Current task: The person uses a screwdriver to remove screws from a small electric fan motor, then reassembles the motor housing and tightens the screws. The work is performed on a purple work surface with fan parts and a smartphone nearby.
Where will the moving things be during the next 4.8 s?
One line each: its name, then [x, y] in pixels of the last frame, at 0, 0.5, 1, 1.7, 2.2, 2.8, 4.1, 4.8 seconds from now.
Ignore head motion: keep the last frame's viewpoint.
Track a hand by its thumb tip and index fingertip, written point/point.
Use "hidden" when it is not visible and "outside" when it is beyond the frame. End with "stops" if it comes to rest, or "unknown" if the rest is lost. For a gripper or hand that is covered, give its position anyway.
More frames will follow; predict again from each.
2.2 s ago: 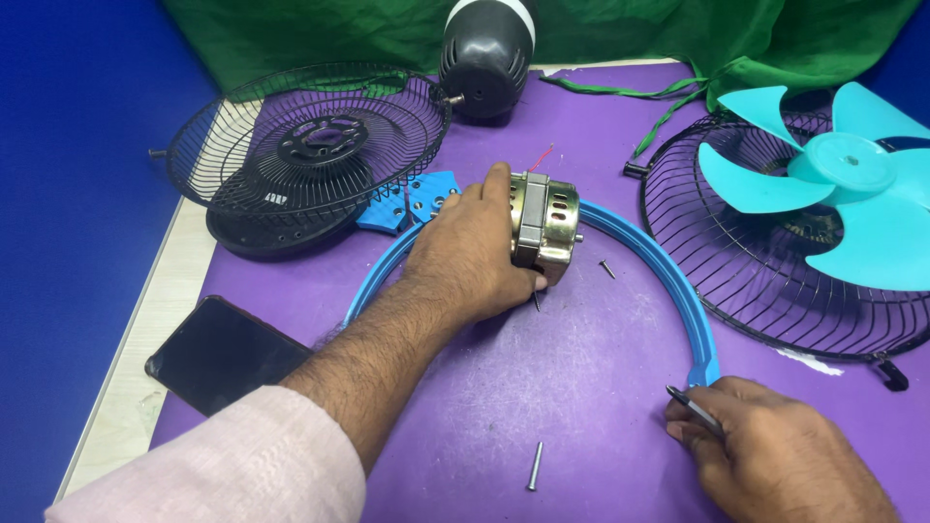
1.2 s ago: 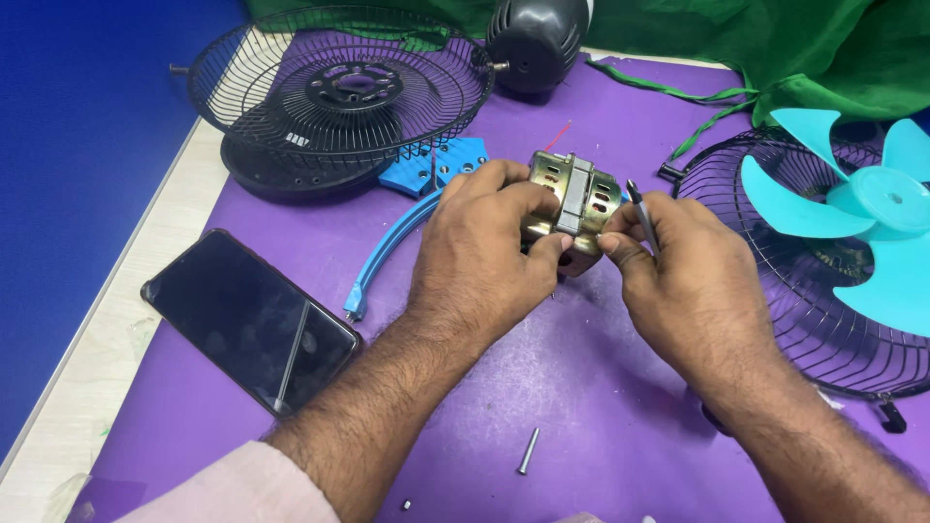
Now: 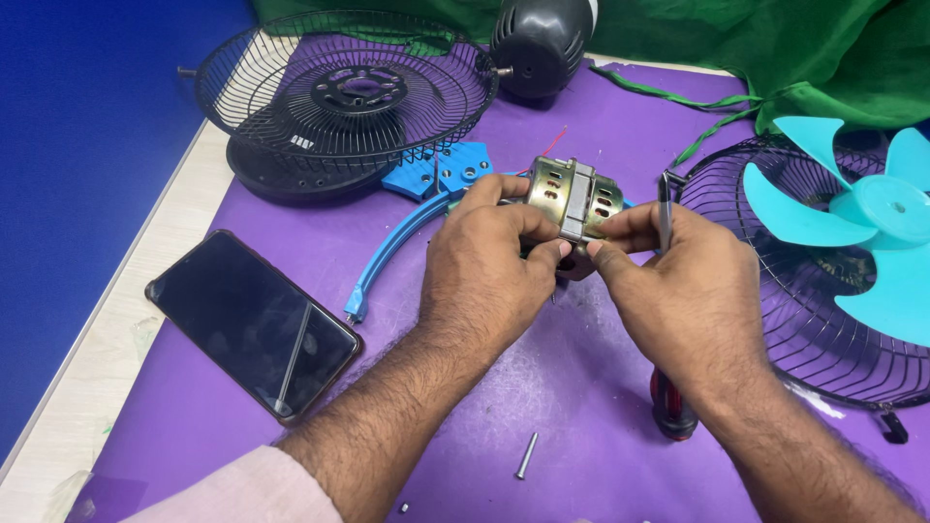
red and black screwdriver: [670, 312] [663, 303] [669, 306] [657, 311] [663, 316] [659, 322] [655, 313] [651, 314]
long silver bolt: [526, 455] [526, 455] [526, 455] [522, 446] [495, 417] stops
long silver bolt: [578, 240] [577, 232] [576, 236] [564, 238] [571, 235] [568, 234] [563, 231] [559, 235]
small silver nut: [404, 507] [404, 507] [404, 507] [317, 493] [400, 462] stops
left hand: [558, 254]/[548, 250] [565, 269]/[551, 235] [417, 350]/[397, 313] [523, 409]/[472, 327] [440, 254]/[440, 245] [456, 226]/[447, 220] [531, 219]/[531, 207] [532, 228]/[529, 222]
right hand: [599, 250]/[613, 236] [597, 244]/[604, 228] [591, 244]/[606, 237] [582, 246]/[595, 236] [589, 244]/[601, 238] [583, 247]/[597, 241] [582, 247]/[597, 240] [575, 250]/[591, 243]

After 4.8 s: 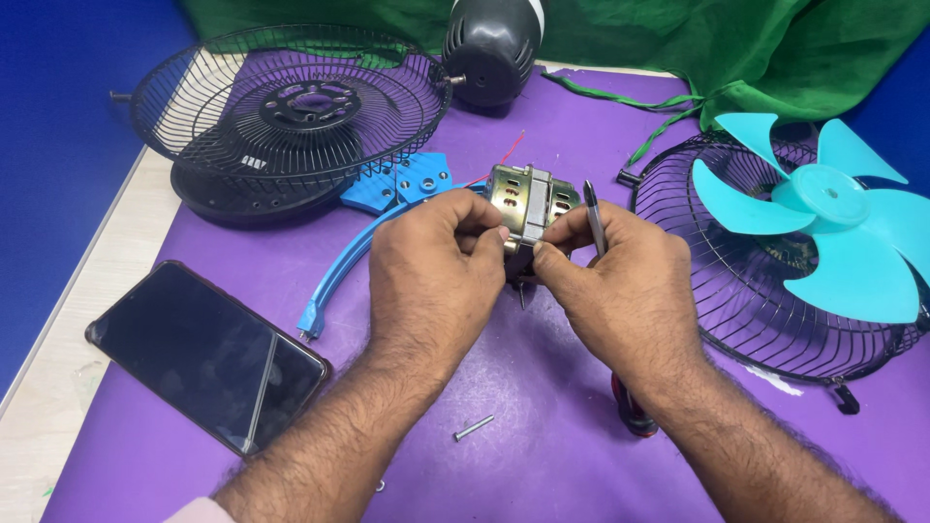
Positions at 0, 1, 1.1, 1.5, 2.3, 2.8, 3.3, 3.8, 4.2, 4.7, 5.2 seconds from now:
left hand: [498, 236]/[494, 231] [510, 246]/[492, 237] [510, 245]/[495, 237] [504, 239]/[491, 240] [500, 243]/[491, 241] [499, 246]/[489, 246] stops

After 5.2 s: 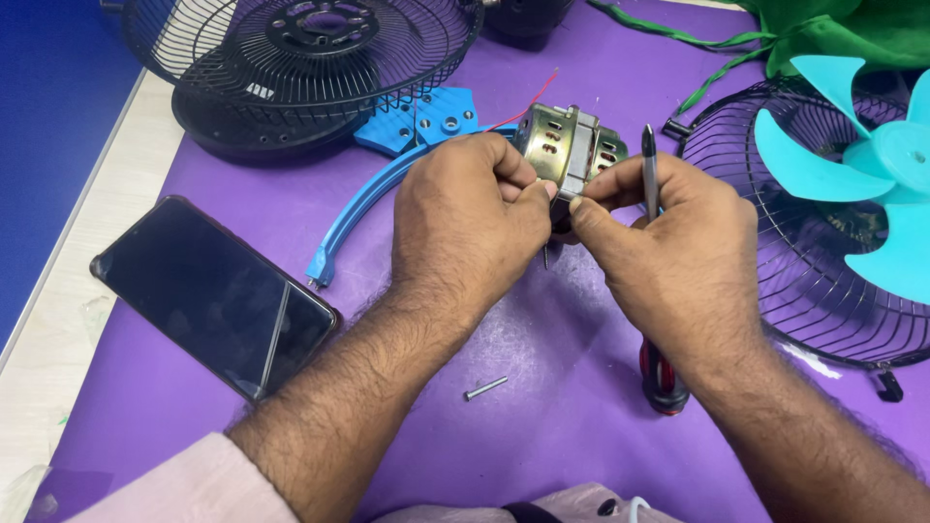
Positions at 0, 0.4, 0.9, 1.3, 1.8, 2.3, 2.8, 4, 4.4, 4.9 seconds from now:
red and black screwdriver: [658, 276] [659, 276] [651, 274] [647, 273] [655, 281] [673, 289] [699, 295] [712, 266] [713, 257] [703, 253]
right hand: [581, 208]/[598, 203] [581, 207]/[597, 203] [574, 199]/[595, 193] [576, 197]/[597, 193] [580, 191]/[602, 193] [679, 221]/[651, 228] [647, 263]/[643, 259] [640, 251]/[649, 227] [646, 238]/[646, 220] [648, 234]/[642, 226]

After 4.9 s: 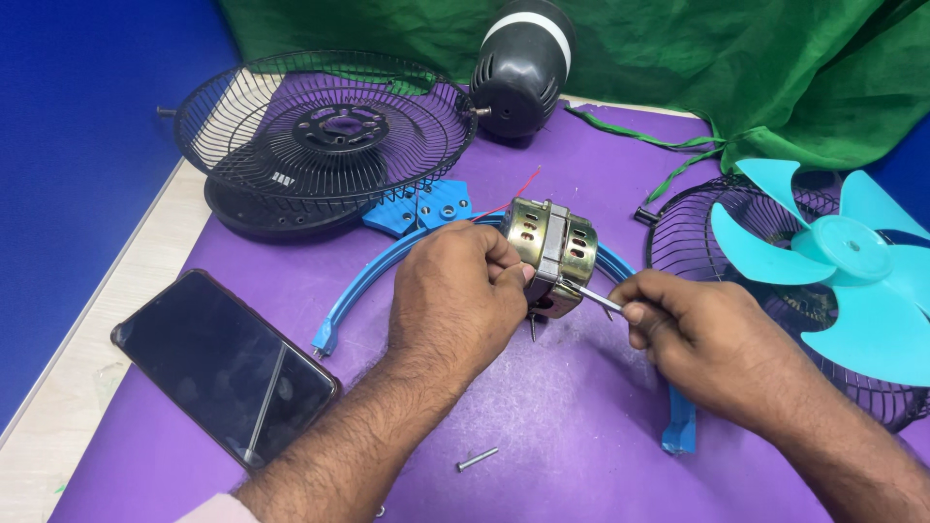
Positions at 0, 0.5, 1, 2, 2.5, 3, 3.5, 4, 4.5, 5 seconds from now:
left hand: [522, 274]/[506, 279] [520, 270]/[506, 277] [523, 275]/[505, 280] [524, 276]/[506, 278] [525, 274]/[509, 268] [518, 269]/[500, 260] [518, 262]/[501, 260] [525, 265]/[505, 263] [528, 268]/[515, 269] [535, 272]/[519, 273]
right hand: [625, 319]/[619, 310] [617, 320]/[622, 311] [621, 322]/[617, 312] [629, 312]/[624, 310] [606, 318]/[615, 300] [600, 321]/[615, 301] [621, 304]/[602, 288] [594, 311]/[595, 300] [591, 308]/[598, 294] [596, 315]/[599, 286]

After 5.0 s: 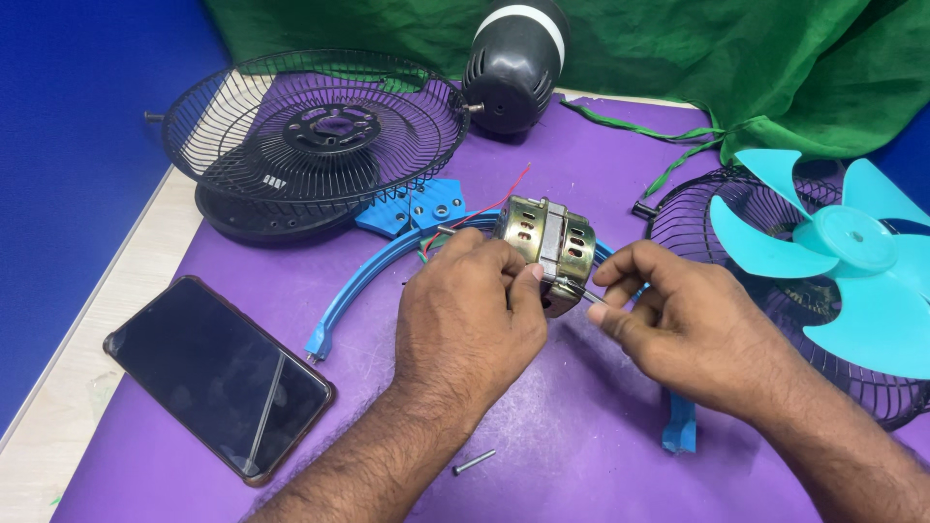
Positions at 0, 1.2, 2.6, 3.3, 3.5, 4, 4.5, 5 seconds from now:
red and black screwdriver: [670, 336] [674, 332] [711, 341] [667, 454] [675, 432] [644, 413] [641, 414] [631, 420]
long silver bolt: [548, 279] [543, 281] [539, 280] [518, 280] stops
left hand: [533, 277]/[516, 278] [527, 293]/[517, 270] [525, 293]/[516, 272] [498, 280]/[491, 268] stops
right hand: [598, 319]/[600, 289] [591, 320]/[598, 297] [708, 220]/[688, 220] [696, 404]/[616, 398] [675, 411]/[648, 401] [632, 464]/[641, 401] [628, 463]/[637, 399] [656, 432]/[640, 404]

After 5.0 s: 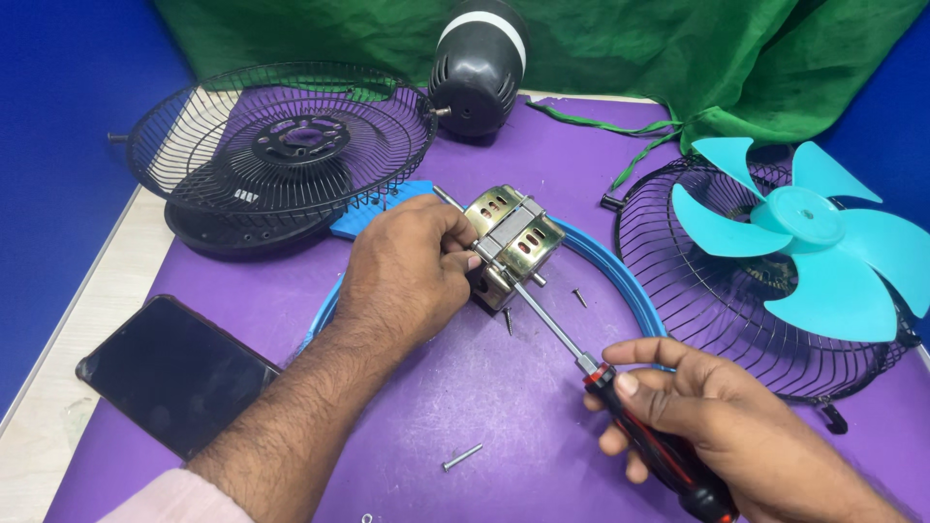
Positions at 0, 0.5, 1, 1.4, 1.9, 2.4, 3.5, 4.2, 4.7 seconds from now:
red and black screwdriver: [604, 386] [614, 376] [611, 380] [606, 377] [599, 378] [594, 379] [602, 373] stops
right hand: [627, 394]/[613, 372] [662, 393]/[637, 374] [646, 409]/[614, 393] [649, 403]/[616, 393] [621, 412]/[605, 391] [602, 414]/[598, 391] [626, 383]/[611, 385] [605, 413]/[606, 378] [621, 380]/[608, 378]

